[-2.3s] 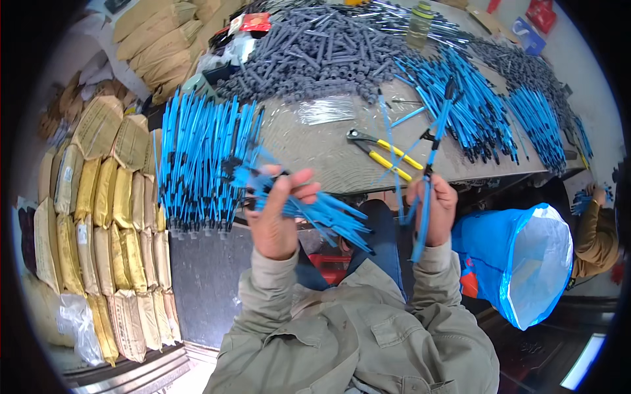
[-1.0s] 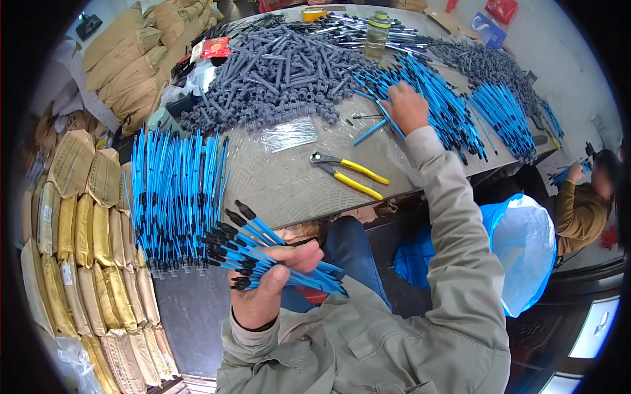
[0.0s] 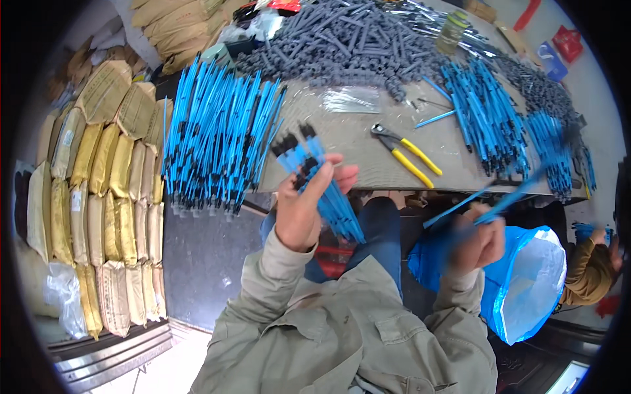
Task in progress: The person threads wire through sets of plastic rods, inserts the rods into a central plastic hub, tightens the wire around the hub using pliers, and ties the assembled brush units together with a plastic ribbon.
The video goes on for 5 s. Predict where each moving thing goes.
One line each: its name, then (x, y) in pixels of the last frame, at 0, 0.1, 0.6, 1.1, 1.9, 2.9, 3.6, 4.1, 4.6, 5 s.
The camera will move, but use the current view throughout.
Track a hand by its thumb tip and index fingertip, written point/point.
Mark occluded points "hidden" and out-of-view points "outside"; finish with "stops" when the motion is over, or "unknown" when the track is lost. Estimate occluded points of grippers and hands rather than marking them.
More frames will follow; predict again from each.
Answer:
bundle of blue rods with black tips: (320, 187) (327, 185) (331, 191) (337, 200) (375, 215) (340, 289) (338, 176) stops
blue hinged rod with black tip: (505, 202) (411, 192) (348, 177) (371, 188) hidden hidden hidden hidden hidden hidden
thin metal wire: hidden hidden hidden hidden hidden hidden hidden (354, 86) (361, 171) (364, 169)
left hand: (324, 166)/(333, 159) (337, 167)/(346, 160) (332, 176)/(338, 167) (365, 215)/(367, 198) (389, 243)/(395, 221) (265, 263)/(300, 252) (350, 199)/(357, 183) (348, 189)/(356, 177) stops
right hand: (484, 222)/(476, 202) (423, 224)/(422, 212) (384, 221)/(387, 208) (382, 225)/(388, 206) (373, 229)/(366, 213) (403, 266)/(334, 209) (351, 102)/(353, 99) (363, 90)/(363, 91) (390, 182)/(374, 166) (390, 181)/(375, 163)

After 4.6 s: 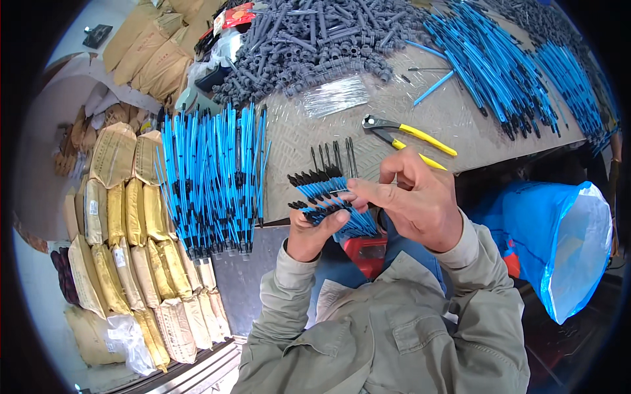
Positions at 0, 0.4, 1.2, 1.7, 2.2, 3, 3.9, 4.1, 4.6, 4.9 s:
thin metal wire: (347, 190) (349, 188) (338, 196) (336, 199) (338, 196) (331, 200) (326, 198) (324, 200) (335, 200) (340, 200)
left hand: (345, 214)/(350, 193) (346, 212)/(349, 191) (344, 215)/(342, 195) (345, 216)/(345, 197) (348, 215)/(351, 200) (326, 214)/(345, 193) (323, 210)/(343, 194) (328, 211)/(343, 197) (360, 223)/(359, 206) (360, 213)/(365, 198)
right hand: (388, 190)/(358, 183) (388, 189)/(357, 181) (378, 198)/(348, 188) (368, 203)/(346, 190) (369, 200)/(351, 190) (366, 196)/(346, 191) (358, 200)/(347, 194) (359, 201)/(348, 193) (346, 204)/(327, 192) (339, 85)/(339, 83)

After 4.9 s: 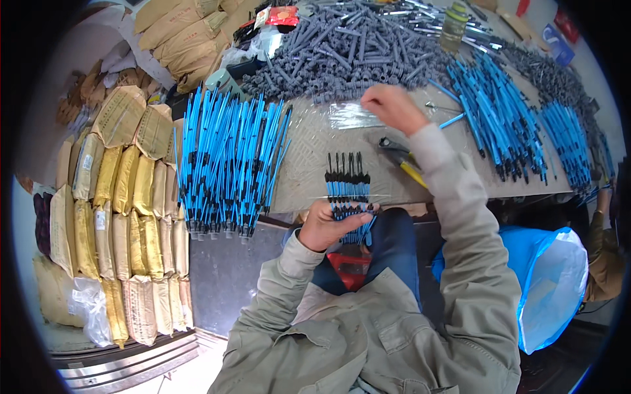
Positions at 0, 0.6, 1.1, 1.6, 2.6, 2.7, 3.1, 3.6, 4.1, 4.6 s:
thin metal wire: (350, 204) (345, 202) (334, 196) (333, 196) (335, 201) (334, 201) (327, 201) stops
thin metal wire: hidden (365, 113) (372, 175) (370, 173) (368, 178) (368, 178) (363, 178) stops
left hand: (366, 219)/(372, 207) (364, 215)/(369, 205) (363, 218)/(357, 220) (363, 218)/(360, 219) (362, 222)/(361, 212) (362, 222)/(363, 208) (359, 221)/(362, 195) (358, 218)/(360, 202) (360, 218)/(364, 207) (358, 221)/(362, 209)
right hand: (366, 105)/(366, 104) (374, 121)/(370, 118) (402, 186)/(382, 172) (399, 186)/(381, 171) (393, 178)/(387, 178) (391, 179)/(384, 177) (387, 180)/(381, 179) (380, 180)/(378, 178) (381, 185)/(384, 183) (386, 186)/(387, 185)

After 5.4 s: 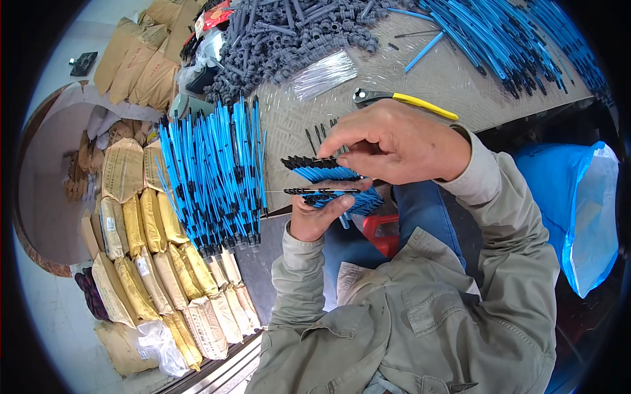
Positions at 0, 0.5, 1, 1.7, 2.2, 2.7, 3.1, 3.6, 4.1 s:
bundle of blue rods with black tips: (330, 180) (330, 179) (331, 179) (337, 175) (331, 179) (326, 184) (336, 176) (342, 172) (348, 202)
thin metal wire: (311, 191) (312, 190) (323, 190) (329, 189) (327, 195) (324, 200) (328, 191) (339, 189) (362, 244)
thin metal wire: (325, 159) (324, 158) (321, 161) (317, 161) (309, 166) (305, 171) (317, 168) (334, 157) (351, 223)
left hand: (355, 201)/(358, 186) (354, 200)/(356, 185) (358, 200)/(358, 182) (364, 204)/(363, 183) (364, 205)/(363, 191) (363, 210)/(361, 196) (367, 203)/(370, 185) (368, 205)/(374, 183) (352, 226)/(369, 200)
right hand: (353, 163)/(335, 156) (343, 160)/(327, 150) (337, 166)/(323, 155) (334, 160)/(316, 155) (325, 168)/(311, 158) (316, 178)/(311, 165) (357, 168)/(352, 151) (389, 157)/(362, 129) (358, 193)/(326, 170)

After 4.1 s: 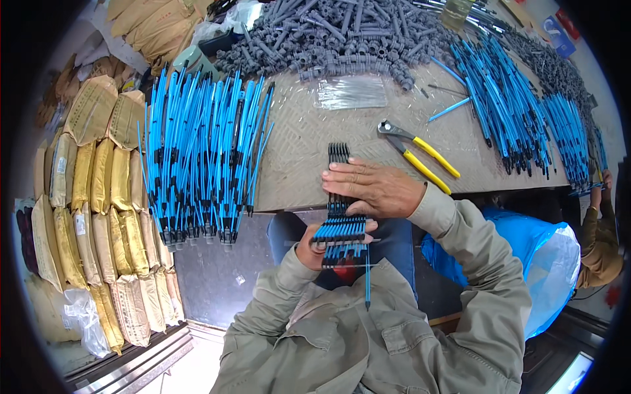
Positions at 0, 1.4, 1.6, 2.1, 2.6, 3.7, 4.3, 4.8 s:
bundle of blue rods with black tips: (342, 222) (348, 220) (352, 217) (355, 217) (351, 220) (348, 222) (355, 222) (357, 220)
thin metal wire: (347, 266) (349, 248) (353, 248) (357, 248) (354, 252) (343, 264) (354, 262) (361, 259)
thin metal wire: (340, 242) (347, 234) (353, 235) (356, 235) (352, 240) (345, 252) (361, 249) (370, 246)
thin metal wire: hidden hidden hidden (357, 83) (357, 148) (362, 143) (359, 144) (351, 141)
left hand: (347, 246)/(364, 225) (340, 237)/(363, 185) (337, 230)/(362, 184) (333, 214)/(365, 184) (334, 215)/(362, 185) (343, 227)/(360, 185) (335, 224)/(363, 185) (333, 228)/(364, 185)
right hand: (351, 215)/(327, 184) (347, 127)/(332, 120) (356, 86)/(360, 84) (365, 84)/(365, 86) (367, 144)/(365, 138) (385, 148)/(375, 143) (370, 142)/(372, 140) (365, 141)/(367, 139)

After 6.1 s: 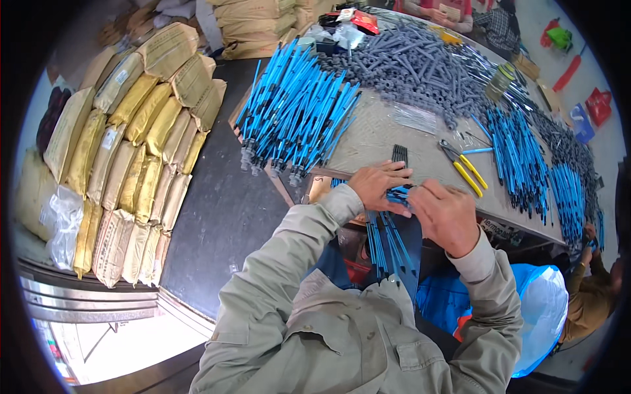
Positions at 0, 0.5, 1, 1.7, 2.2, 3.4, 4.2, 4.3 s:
bundle of blue rods with black tips: (396, 197) (398, 198) (427, 180) (421, 251) (424, 258) (428, 246) stops
thin metal wire: hidden (420, 193) (425, 205) (432, 223) (432, 235) (433, 225) stops
grey plastic hub: hidden hidden hidden hidden (404, 89) (410, 209) (420, 210) (419, 210)
left hand: (405, 214)/(409, 182) (402, 211)/(407, 179) (419, 220)/(426, 183) (394, 195)/(391, 192) (406, 95)/(403, 80) (400, 198)/(406, 199) (417, 223)/(415, 200) (416, 223)/(415, 199)
right hand: (416, 206)/(414, 196) (407, 205)/(426, 171) (434, 159)/(423, 147) (416, 239)/(405, 234) (418, 248)/(410, 242) (419, 241)/(411, 232) stops

